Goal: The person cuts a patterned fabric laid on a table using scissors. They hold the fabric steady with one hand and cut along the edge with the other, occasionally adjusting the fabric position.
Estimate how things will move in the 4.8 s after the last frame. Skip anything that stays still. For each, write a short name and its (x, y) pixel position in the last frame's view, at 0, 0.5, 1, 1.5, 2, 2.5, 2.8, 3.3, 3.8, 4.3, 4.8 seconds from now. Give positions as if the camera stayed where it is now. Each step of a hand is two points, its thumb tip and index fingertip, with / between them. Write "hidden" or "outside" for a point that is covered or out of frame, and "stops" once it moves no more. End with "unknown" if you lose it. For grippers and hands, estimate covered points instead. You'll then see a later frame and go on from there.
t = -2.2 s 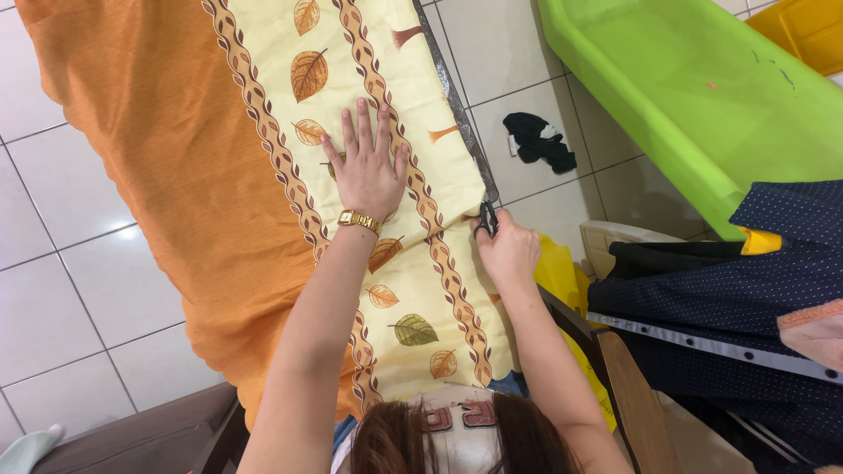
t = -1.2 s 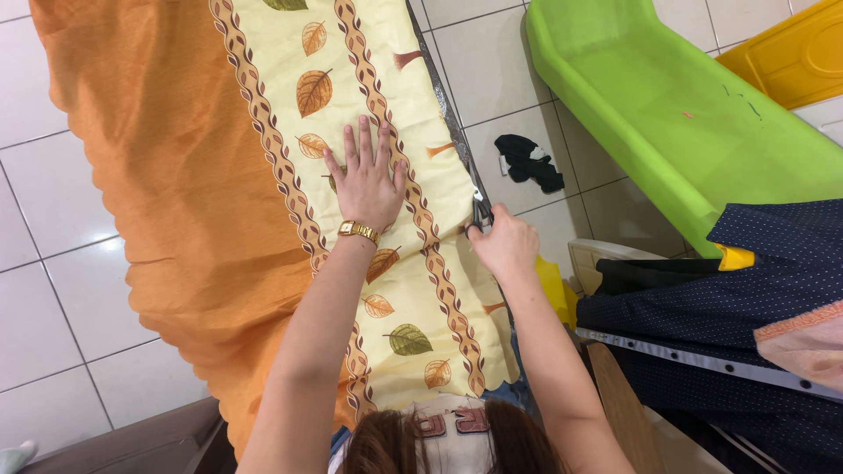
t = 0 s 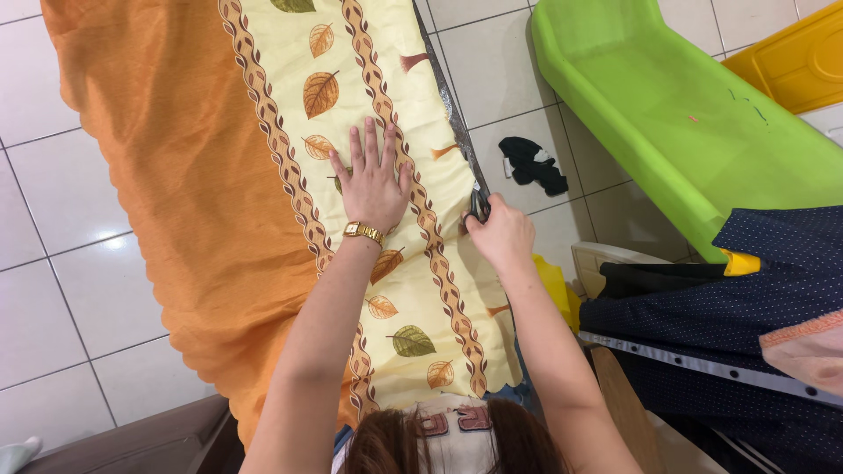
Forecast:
black-handled scissors: (478, 204) (484, 206) (477, 204) (482, 202) (479, 190) (476, 186) (477, 183) (473, 186) (468, 173) (470, 170) (471, 165)
orange and cream leaf-patterned fabric: (294, 195) (293, 195) (296, 195) (295, 195) (295, 195) (297, 193) (296, 192) (292, 173) (289, 171) stops
left hand: (407, 164)/(389, 123) (408, 161)/(389, 122) (408, 163)/(390, 122) (407, 163)/(390, 122) (408, 163)/(390, 122) (409, 162)/(391, 122) (410, 162)/(391, 122) (376, 119)/(353, 89) (371, 118)/(345, 83) stops
right hand: (468, 215)/(489, 214) (472, 218)/(492, 220) (466, 213)/(487, 210) (470, 213)/(490, 215) (469, 203)/(490, 203) (466, 200)/(486, 199) (467, 196)/(485, 196) (464, 200)/(484, 198) (458, 186)/(480, 184) stops

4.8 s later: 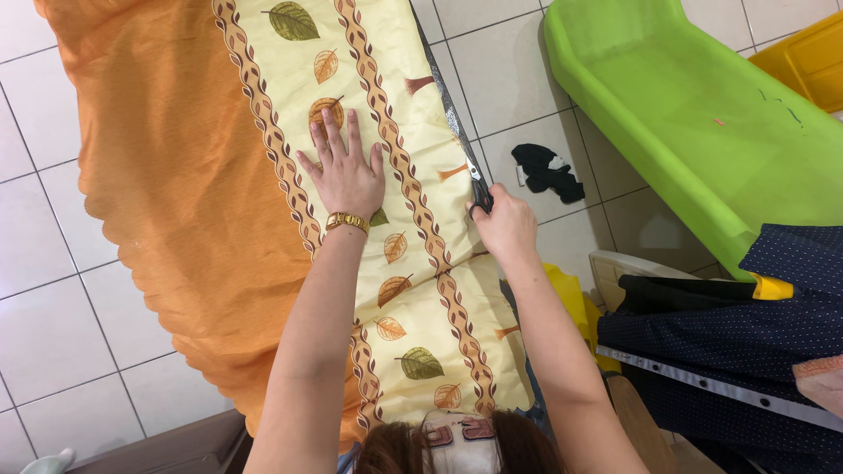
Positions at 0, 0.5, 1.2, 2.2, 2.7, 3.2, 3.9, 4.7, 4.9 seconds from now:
black-handled scissors: (479, 190) (475, 188) (472, 180) (468, 172) (469, 172) (466, 163) stops
right hand: (470, 207)/(489, 208) (462, 204)/(485, 201) (460, 198)/(482, 199) (457, 189)/(480, 186) (460, 189)/(482, 189) (457, 177)/(480, 178) stops

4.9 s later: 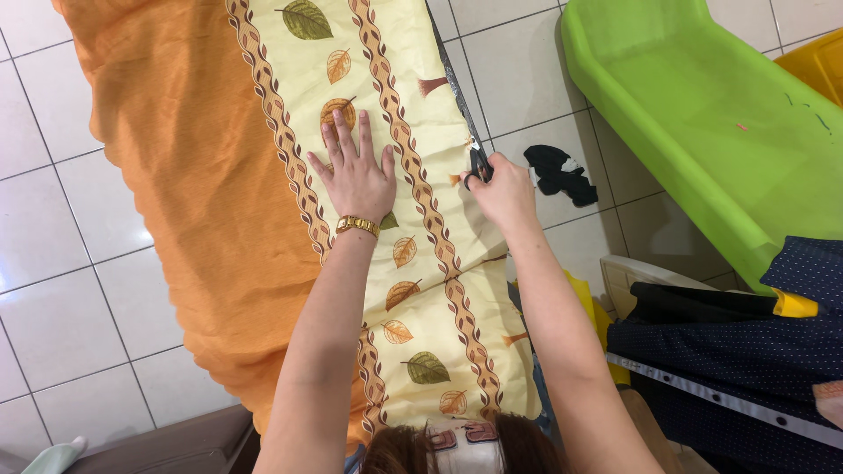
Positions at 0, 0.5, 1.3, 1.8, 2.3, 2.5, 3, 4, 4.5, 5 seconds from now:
black-handled scissors: (478, 161) (479, 160) (476, 154) (473, 150) (513, 216) (527, 236) (526, 246) (528, 355) (545, 258) (513, 234)
orange and cream leaf-patterned fabric: (308, 201) (309, 201) (307, 201) (306, 201) (302, 206) (309, 210) (338, 238) (356, 305) (311, 248) (306, 235)
left hand: (388, 147)/(362, 112) (387, 147)/(361, 111) (387, 146)/(361, 112) (386, 150)/(359, 114) (206, 203)/(154, 199) (173, 263)/(170, 264) (215, 295)/(223, 288) (285, 438)/(275, 411) (369, 155)/(333, 120) (382, 151)/(342, 117)
right hand: (464, 176)/(489, 181) (463, 178)/(488, 180) (463, 169)/(487, 171) (462, 172)/(484, 171) (489, 225)/(515, 213) (496, 250)/(519, 234) (499, 255)/(523, 245) (544, 384)/(524, 350) (530, 278)/(539, 262) (492, 248)/(508, 241)

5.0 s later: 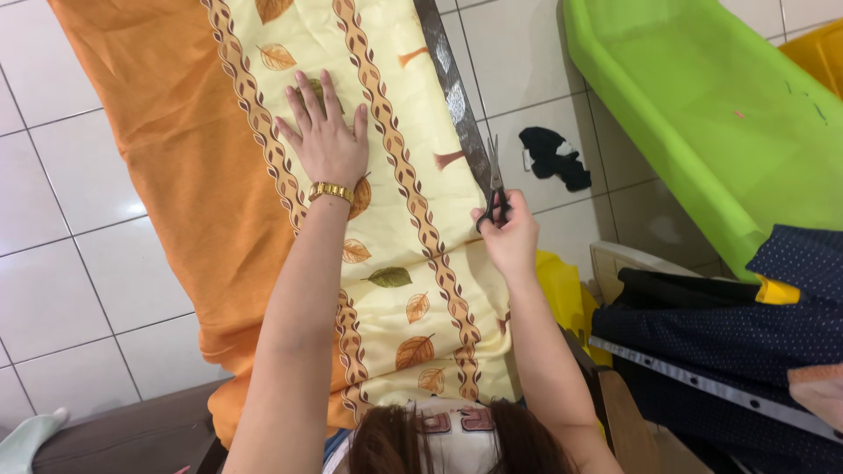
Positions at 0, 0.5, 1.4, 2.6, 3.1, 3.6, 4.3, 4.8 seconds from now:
black-handled scissors: (497, 195) (513, 221) (523, 226) (505, 229) (508, 229) (513, 230) (496, 214) (492, 207)
left hand: (362, 108)/(322, 73) (398, 131)/(373, 89) (407, 140)/(377, 100) (398, 132)/(366, 96) stops
right hand: (475, 209)/(493, 202) (501, 243)/(517, 229) (517, 248)/(531, 226) (501, 254)/(515, 232) (505, 249)/(522, 232) (511, 254)/(525, 235) (495, 242)/(514, 221) (484, 230)/(506, 216)

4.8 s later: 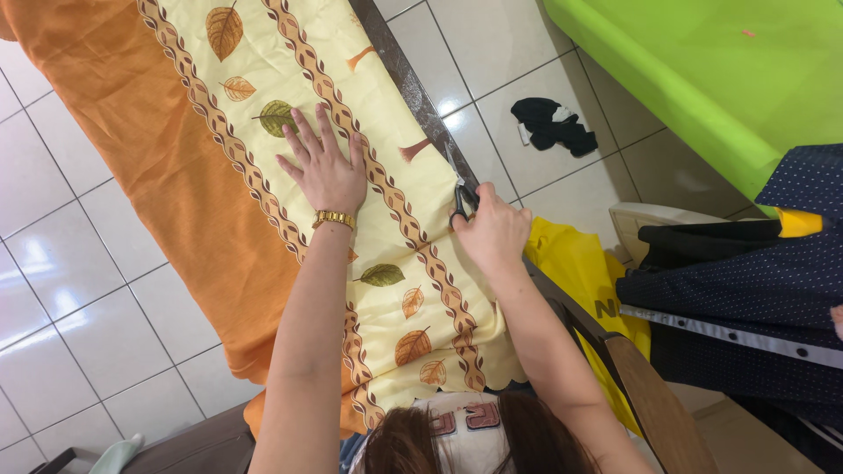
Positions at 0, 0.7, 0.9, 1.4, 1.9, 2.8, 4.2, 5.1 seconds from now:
black-handled scissors: (462, 192) (459, 200) (463, 201) (466, 204) (470, 208) (465, 200) (464, 194) (456, 174)
orange and cream leaf-patterned fabric: (269, 204) (273, 210) stops
left hand: (355, 136)/(318, 105) (358, 136)/(330, 105) stops
right hand: (458, 216)/(479, 198) (454, 218)/(474, 206) (454, 217)/(476, 205) (455, 217)/(477, 204) (460, 220)/(478, 207) (455, 211)/(473, 197) (455, 209)/(472, 192) (447, 189)/(465, 171)

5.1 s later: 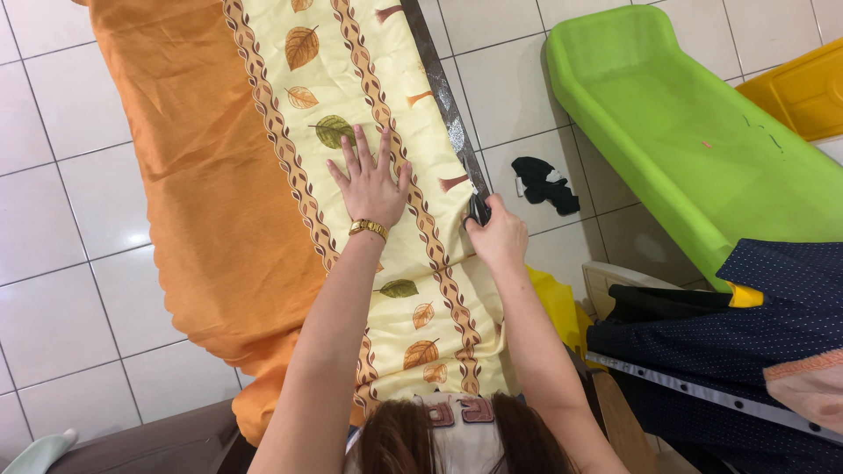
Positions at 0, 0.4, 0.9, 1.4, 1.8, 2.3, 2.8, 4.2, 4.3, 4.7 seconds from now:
black-handled scissors: (478, 207) (472, 209) (471, 199) (468, 190) (469, 193) (463, 179) (466, 185) stops
orange and cream leaf-patterned fabric: (311, 213) (309, 217) (310, 218) (312, 216) (313, 214) (311, 213) (310, 212) (302, 192) stops
right hand: (468, 218)/(486, 206) (463, 219)/(482, 208) (465, 212)/(479, 197) (460, 204)/(478, 189) (462, 204)/(478, 193) (456, 192)/(473, 182) stops

